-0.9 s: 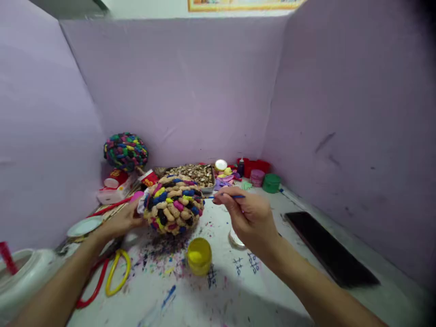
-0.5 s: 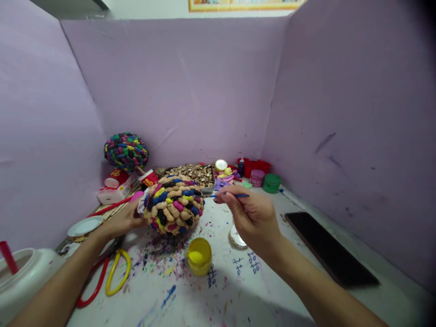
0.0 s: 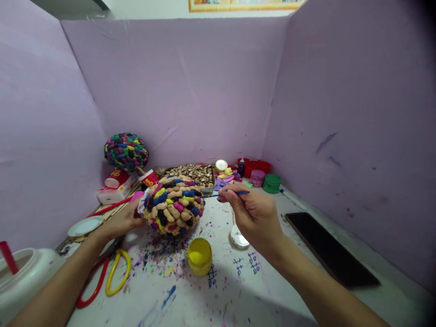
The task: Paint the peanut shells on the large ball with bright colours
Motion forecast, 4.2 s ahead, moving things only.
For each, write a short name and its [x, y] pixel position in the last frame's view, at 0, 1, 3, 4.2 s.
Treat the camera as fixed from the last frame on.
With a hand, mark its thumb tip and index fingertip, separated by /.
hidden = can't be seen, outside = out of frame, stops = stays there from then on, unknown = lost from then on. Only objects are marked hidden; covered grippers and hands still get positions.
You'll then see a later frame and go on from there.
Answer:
thin blue paintbrush: [226, 194] [224, 195] [193, 170] [222, 169]
right hand: [225, 192]/[218, 198] [224, 191]/[217, 200] [186, 170]/[194, 184] [219, 160]/[218, 170]

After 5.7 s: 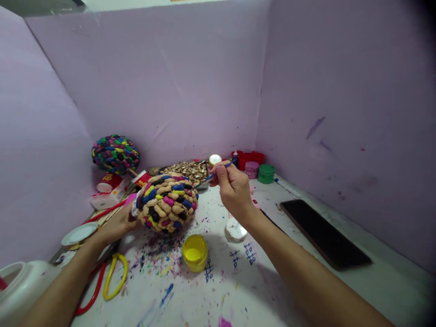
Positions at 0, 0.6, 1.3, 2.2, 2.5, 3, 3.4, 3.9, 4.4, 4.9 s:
thin blue paintbrush: [213, 176] [194, 239] [209, 187] [210, 177] [209, 178] [210, 178] [210, 178] [212, 177] [208, 180] [209, 179]
right hand: [217, 165]/[211, 174] [188, 230]/[204, 240] [209, 172]/[209, 187] [212, 170]/[207, 177] [211, 170]/[207, 177] [209, 172]/[205, 180] [208, 174]/[205, 182] [214, 169]/[209, 177] [208, 176]/[203, 184] [208, 175]/[204, 184]

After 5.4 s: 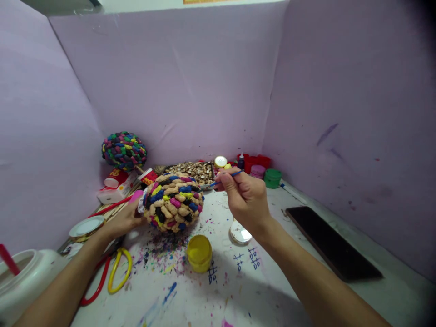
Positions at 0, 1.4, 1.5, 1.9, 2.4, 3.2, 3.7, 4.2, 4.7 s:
thin blue paintbrush: [220, 182] [220, 181] [215, 184] [216, 183] [220, 179] [219, 166] [203, 197] [205, 192] [209, 186]
left hand: [156, 217]/[157, 193] [152, 220]/[158, 198] [152, 220]/[159, 199] [153, 219]/[160, 197] [155, 219]/[158, 193] [154, 217]/[157, 193] [144, 220]/[154, 198] [144, 219]/[150, 193] [144, 209]/[151, 202]
right hand: [222, 176]/[216, 185] [220, 177]/[213, 183] [217, 179]/[211, 186] [218, 177]/[212, 184] [221, 174]/[215, 183] [209, 190]/[211, 171] [195, 219]/[195, 193] [208, 212]/[198, 191] [218, 208]/[200, 188]

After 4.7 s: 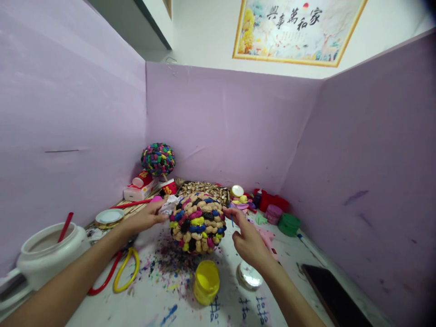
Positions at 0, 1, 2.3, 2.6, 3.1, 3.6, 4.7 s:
large partly painted peanut shell ball: [198, 223] [196, 224] [193, 226] [193, 225] [192, 227] [191, 230] hidden
thin blue paintbrush: [232, 213] [227, 212] [238, 236] [212, 268] [226, 252] [251, 227] [244, 227]
crumpled white tissue: [169, 205] [173, 216] [176, 203] [175, 204] [174, 206] [171, 215] hidden
left hand: [170, 216]/[174, 211] [176, 221]/[174, 214] [171, 212]/[180, 200] stops
right hand: [237, 238]/[224, 213] [229, 238]/[218, 212] [239, 228]/[243, 251] [214, 260]/[212, 272] [226, 241]/[227, 256] [262, 219]/[249, 224] [246, 225]/[236, 228]

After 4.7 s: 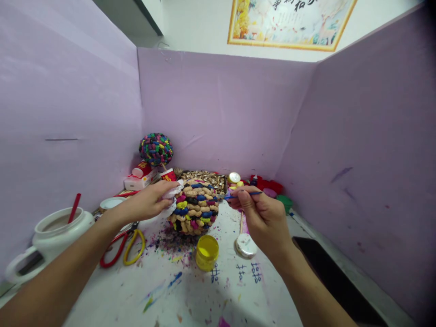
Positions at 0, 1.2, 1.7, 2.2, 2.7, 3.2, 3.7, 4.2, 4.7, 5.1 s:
right hand: [239, 193]/[231, 198] [238, 194]/[227, 199] [241, 190]/[234, 199] [237, 194]/[229, 200] [241, 191]/[235, 200] [236, 195]/[229, 199] [238, 194]/[231, 202] [235, 197]/[225, 201] stops

